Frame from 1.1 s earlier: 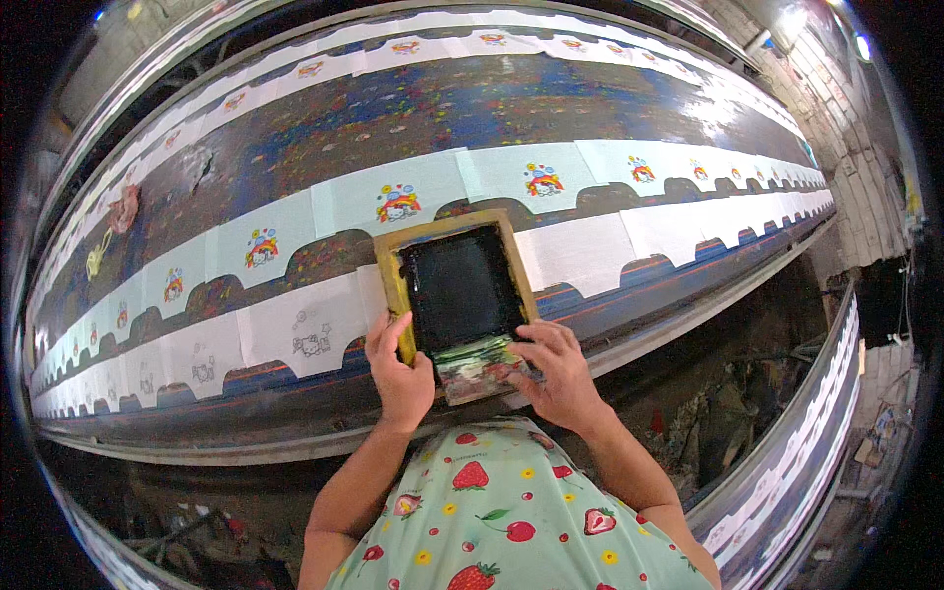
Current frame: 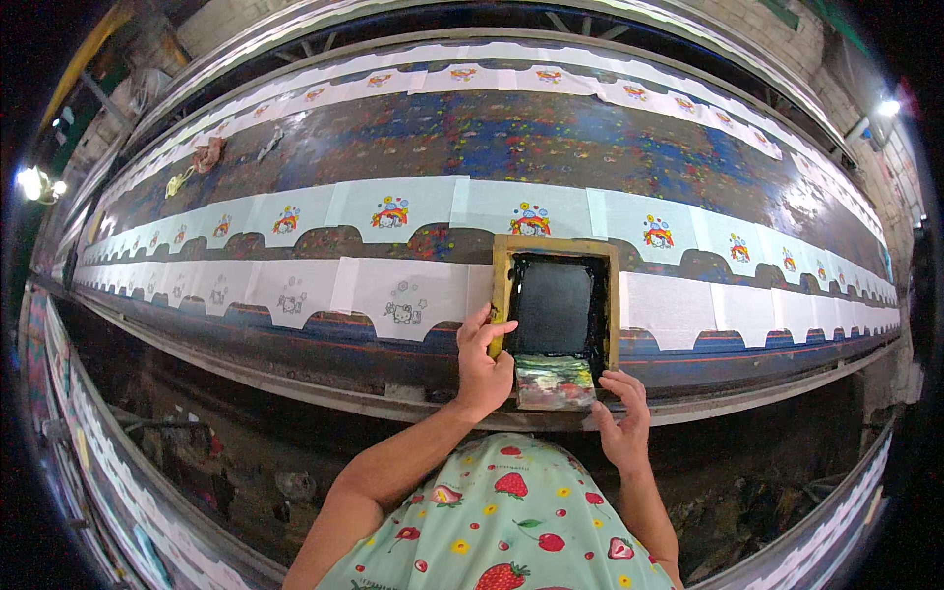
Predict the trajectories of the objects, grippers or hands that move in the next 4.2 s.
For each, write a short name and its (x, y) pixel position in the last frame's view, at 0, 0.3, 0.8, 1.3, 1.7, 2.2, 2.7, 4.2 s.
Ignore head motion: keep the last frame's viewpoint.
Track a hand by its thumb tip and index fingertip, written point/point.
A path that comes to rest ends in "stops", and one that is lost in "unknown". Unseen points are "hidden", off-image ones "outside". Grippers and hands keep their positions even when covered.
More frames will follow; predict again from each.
wooden screen-printing frame: (555, 317) (553, 317) (555, 315) (554, 320) (552, 325) (552, 321) (551, 312) (665, 322)
paint-stained squeegee: (555, 383) (555, 383) (555, 379) (568, 269) (555, 320) (543, 380) (548, 382) (672, 374)
left hand: (499, 354)/(510, 327) (500, 354)/(512, 326) (501, 346)/(501, 315) (500, 346)/(490, 301) (494, 352)/(485, 305) (495, 349)/(487, 301) (493, 352)/(501, 313) (620, 351)/(625, 321)
right hand: (592, 407)/(602, 382) (595, 401)/(602, 376) (574, 396)/(557, 376) (590, 283)/(569, 266) (583, 335)/(557, 315) (562, 407)/(546, 380) (596, 395)/(607, 370) (697, 383)/(684, 368)

